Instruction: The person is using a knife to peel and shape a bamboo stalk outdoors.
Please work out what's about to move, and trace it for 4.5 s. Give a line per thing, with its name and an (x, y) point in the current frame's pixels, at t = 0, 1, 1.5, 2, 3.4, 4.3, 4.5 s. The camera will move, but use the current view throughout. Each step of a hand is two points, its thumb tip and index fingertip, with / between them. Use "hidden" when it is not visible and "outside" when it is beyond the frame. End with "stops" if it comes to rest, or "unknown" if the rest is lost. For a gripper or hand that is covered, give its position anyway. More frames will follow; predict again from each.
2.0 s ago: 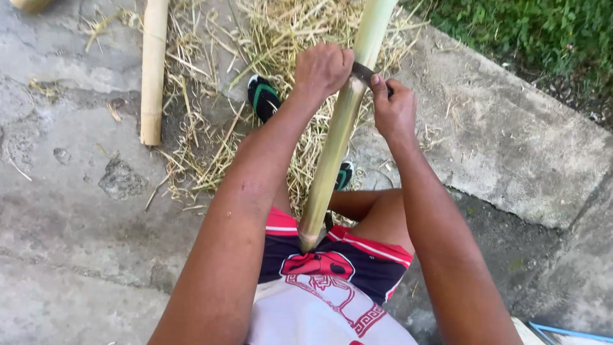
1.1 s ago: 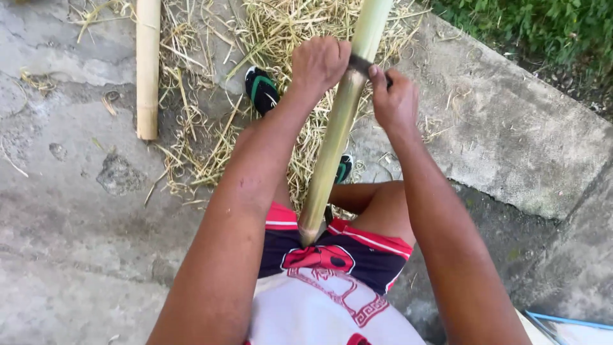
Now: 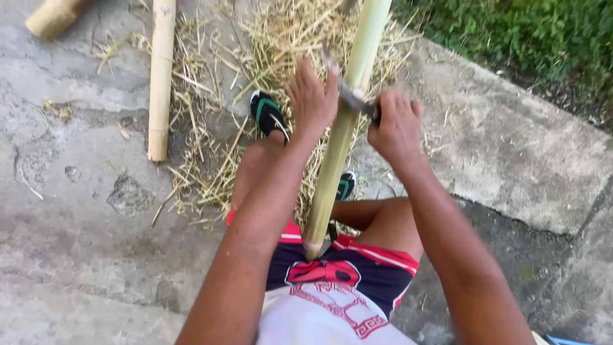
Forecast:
curved knife with dark handle: (352, 99) (349, 102) (350, 97) (349, 89) (360, 73) stops
left hand: (332, 67)/(307, 55) (334, 77)/(334, 86) (332, 71)/(333, 80) (331, 66)/(331, 75) (352, 45)/(341, 50) (350, 53)/(340, 72) (347, 47)/(337, 67)
right hand: (378, 113)/(378, 102) (387, 110)/(383, 107) (385, 106)/(380, 100) (384, 101)/(380, 98) (366, 80)/(373, 99) (368, 90)/(372, 109) (364, 86)/(370, 104)

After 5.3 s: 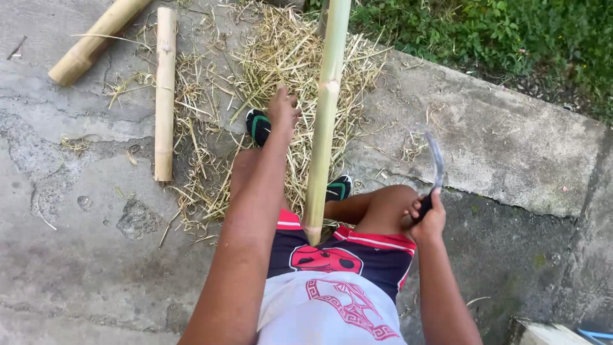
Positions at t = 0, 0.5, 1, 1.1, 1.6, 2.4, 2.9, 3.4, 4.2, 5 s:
curved knife with dark handle: (438, 179) (434, 195) (418, 189) (415, 184) (453, 146) (348, 51) (343, 1) outside outside outside
left hand: (286, 86)/(288, 87) (304, 113)/(313, 115) (331, 178)/(308, 154) (332, 177)/(308, 154) (333, 175)/(312, 158) (329, 28)/(327, 44) outside outside outside outside
right hand: (438, 187)/(420, 197) (435, 204)/(418, 212) (424, 197)/(410, 205) (419, 193)/(408, 201) (422, 175)/(438, 161) (363, 63)/(375, 57) outside/(373, 1) outside outside outside

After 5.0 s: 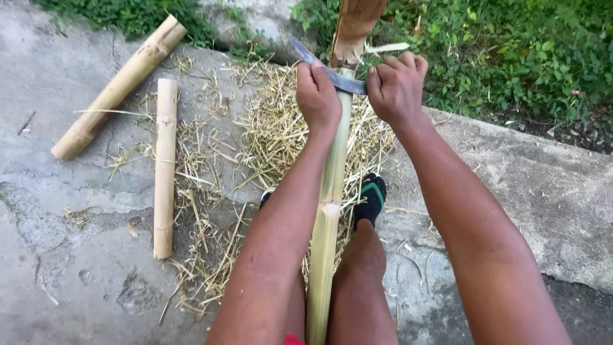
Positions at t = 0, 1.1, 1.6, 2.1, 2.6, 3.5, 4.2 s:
curved knife with dark handle: (349, 85) (351, 69) (345, 78) (342, 73) (344, 65) (346, 57) (340, 54)
left hand: (315, 57)/(322, 69) (316, 45)/(324, 56) (311, 58)/(318, 70) (306, 51)/(316, 62) (306, 43)/(317, 57) (310, 38)/(323, 50) (308, 46)/(322, 57)
right hand: (371, 60)/(377, 75) (371, 47)/(374, 63) (371, 56)/(380, 70) (369, 49)/(377, 63) (372, 47)/(376, 57) (375, 37)/(380, 48) (369, 33)/(378, 44)

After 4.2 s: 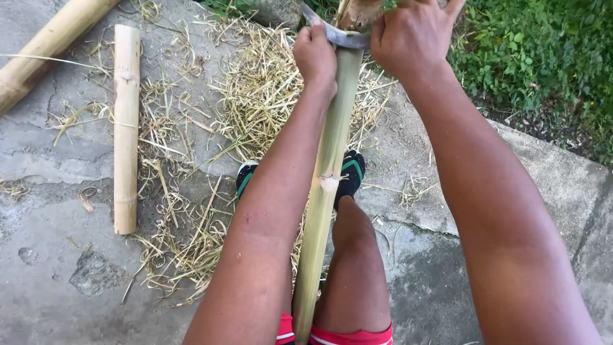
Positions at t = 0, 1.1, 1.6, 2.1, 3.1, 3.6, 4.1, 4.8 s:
curved knife with dark handle: (352, 40) (373, 40) (368, 52) (368, 55) (370, 53) (388, 106) (419, 132) (380, 103)
long pale green bamboo stalk: (328, 183) (328, 183) (328, 183) (328, 183) (328, 183) (333, 176) (331, 211) (337, 179)
left hand: (317, 25)/(330, 40) (352, 2)/(351, 19) (358, 14)/(354, 32) (362, 19)/(357, 35) (376, 30)/(369, 47) (388, 109)/(340, 75) (366, 156)/(350, 134) (333, 65)/(337, 72)
right hand: (391, 24)/(395, 36) (392, 23)/(388, 43) (384, 38)/(381, 57) (385, 42)/(380, 60) (384, 39)/(375, 55) (402, 95)/(386, 105) (407, 144)/(393, 147) (401, 110)/(394, 130)

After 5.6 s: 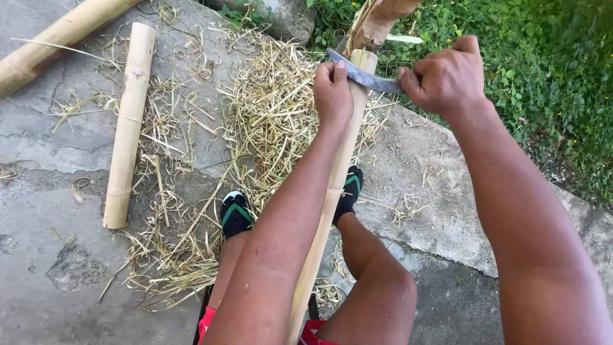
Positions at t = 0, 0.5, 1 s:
curved knife with dark handle: (379, 84) (383, 72) (383, 78)
left hand: (340, 62)/(344, 70) (344, 50)/(347, 61) (342, 58)/(346, 68)
right hand: (402, 70)/(424, 90) (407, 55)/(426, 81) (408, 60)/(429, 83)

